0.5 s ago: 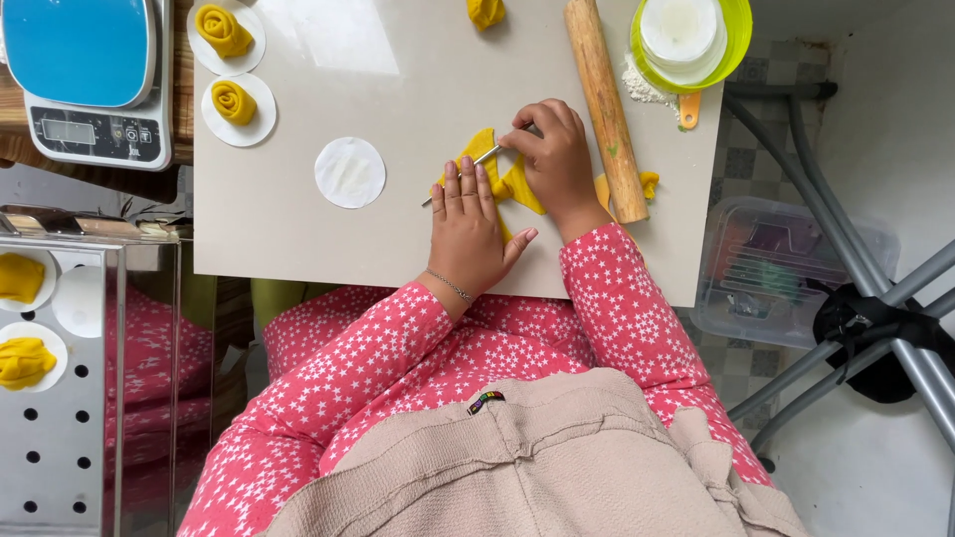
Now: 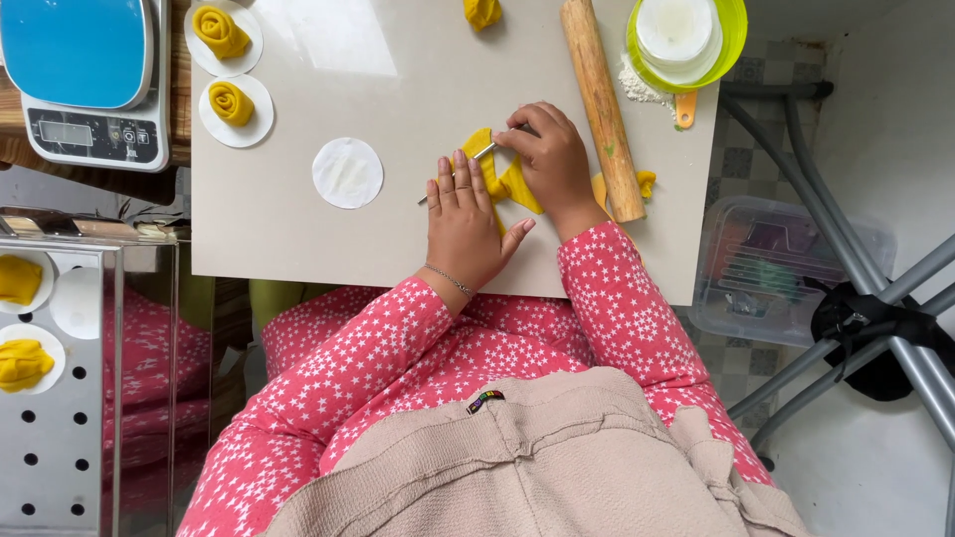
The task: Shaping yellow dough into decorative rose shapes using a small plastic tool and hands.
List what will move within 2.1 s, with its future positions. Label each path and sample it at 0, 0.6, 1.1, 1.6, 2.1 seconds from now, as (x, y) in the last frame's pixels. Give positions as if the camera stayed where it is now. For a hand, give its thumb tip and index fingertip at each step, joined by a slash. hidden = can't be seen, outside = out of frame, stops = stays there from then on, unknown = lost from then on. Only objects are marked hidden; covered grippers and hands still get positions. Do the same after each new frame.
left hand: (534, 223)/(474, 164) (531, 214)/(469, 153) (526, 208)/(465, 148) (523, 203)/(462, 143) (521, 200)/(457, 139)
right hand: (506, 140)/(497, 139) (518, 135)/(492, 129) (509, 139)/(487, 119) (497, 137)/(480, 102) (489, 125)/(474, 91)

